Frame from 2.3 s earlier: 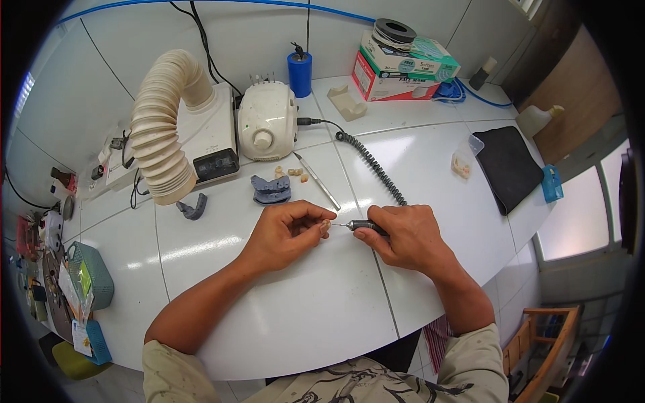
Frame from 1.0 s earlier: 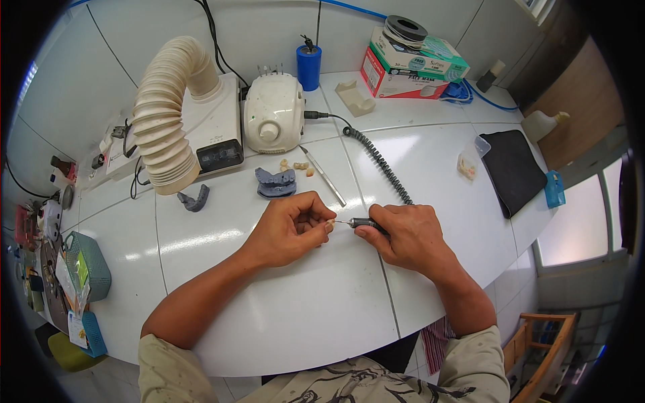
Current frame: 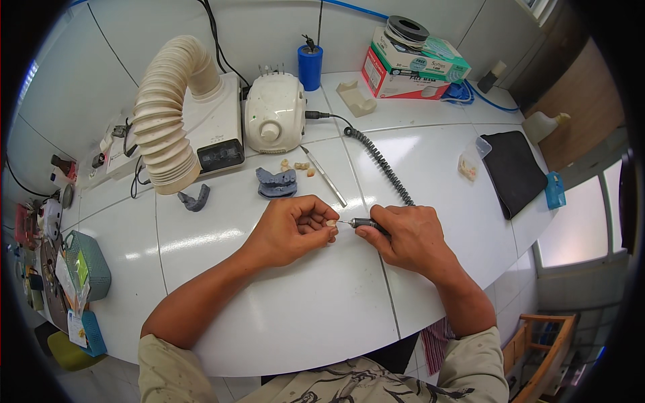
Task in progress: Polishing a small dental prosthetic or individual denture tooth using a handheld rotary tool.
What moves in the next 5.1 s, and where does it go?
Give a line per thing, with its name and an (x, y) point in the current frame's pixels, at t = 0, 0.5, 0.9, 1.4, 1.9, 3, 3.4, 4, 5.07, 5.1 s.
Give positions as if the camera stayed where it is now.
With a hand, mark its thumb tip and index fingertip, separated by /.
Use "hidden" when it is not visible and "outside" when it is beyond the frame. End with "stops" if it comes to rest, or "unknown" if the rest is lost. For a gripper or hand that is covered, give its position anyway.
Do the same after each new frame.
black rotary handpiece with coiled cord: (371, 225) (371, 225) (372, 226) (372, 225) (371, 225) (458, 176) (399, 169) (413, 166) (381, 193) (380, 191)
small ivory denture tooth piece: (331, 223) (331, 223) (330, 223) (331, 223) (330, 223) hidden hidden (317, 192) stops
left hand: (334, 230)/(333, 221) (332, 231)/(331, 220) (333, 231)/(330, 221) (333, 229)/(332, 221) (332, 228)/(331, 221) (338, 214)/(340, 211) (333, 197)/(332, 192) (324, 194)/(320, 186) (317, 193)/(315, 182) (318, 194)/(315, 182)
right hand: (357, 232)/(380, 225) (358, 232)/(380, 226) (357, 231)/(380, 226) (358, 232)/(380, 226) (357, 232)/(380, 226) (432, 155)/(441, 156) (379, 164)/(386, 154) (402, 180)/(405, 162) (366, 202)/(379, 187) (367, 201)/(380, 188)

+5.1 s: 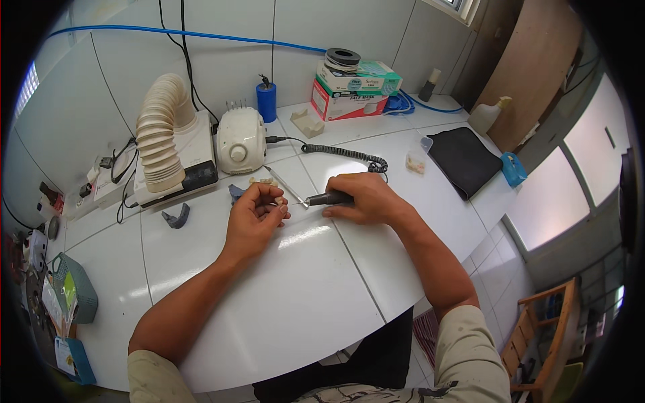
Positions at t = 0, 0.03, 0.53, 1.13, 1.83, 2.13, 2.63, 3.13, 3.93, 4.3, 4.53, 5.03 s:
small ivory denture tooth piece: (279, 200) (280, 200) (291, 211) (293, 216) stops
left hand: (283, 204)/(279, 195) (283, 204)/(280, 196) (294, 215)/(288, 208) (295, 219)/(292, 214) stops
right hand: (327, 208)/(337, 193) (328, 206)/(337, 193) (324, 211)/(339, 202) (318, 215)/(348, 213) stops

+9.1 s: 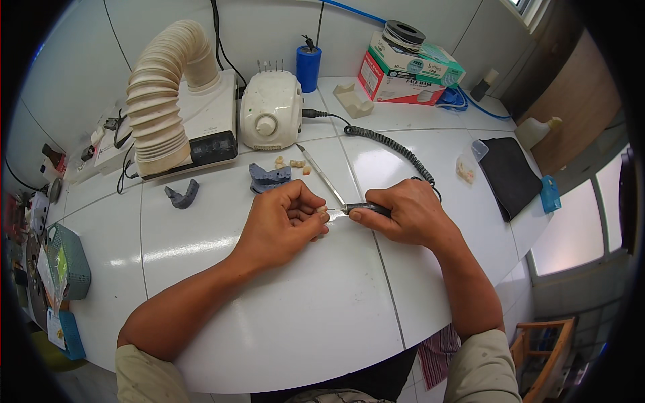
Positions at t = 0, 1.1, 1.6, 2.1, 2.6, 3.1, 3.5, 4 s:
right hand: (350, 215)/(384, 218) (351, 215)/(384, 219) (350, 216)/(383, 220) (349, 217)/(382, 219) (350, 215)/(383, 219) (351, 213)/(383, 218) (355, 211)/(378, 210) (355, 217)/(367, 203)

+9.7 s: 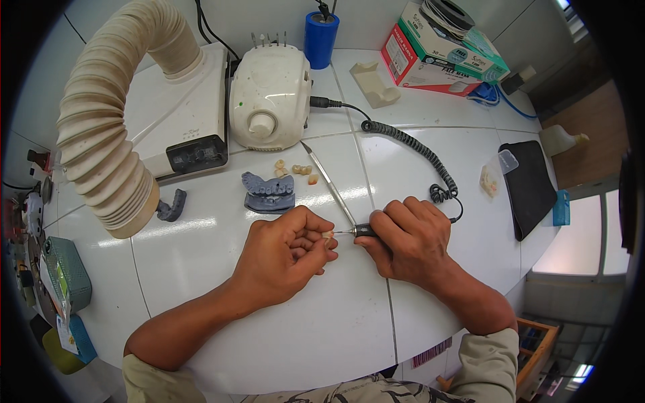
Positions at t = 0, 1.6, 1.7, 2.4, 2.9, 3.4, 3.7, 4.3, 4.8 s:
black rotary handpiece with coiled cord: (371, 231) (384, 216) (385, 216) (397, 214) (382, 227) stops
left hand: (325, 245)/(327, 233) (328, 232)/(326, 224) (328, 231)/(326, 223) (331, 233)/(336, 213) (335, 240)/(329, 225) (335, 240)/(331, 227) (335, 241)/(338, 223) (331, 241)/(339, 223) (330, 240)/(339, 224)
right hand: (357, 235)/(380, 229) (369, 226)/(390, 219) (370, 226)/(391, 219) (381, 223)/(399, 219) (369, 237)/(391, 228) (365, 238)/(386, 228) stops

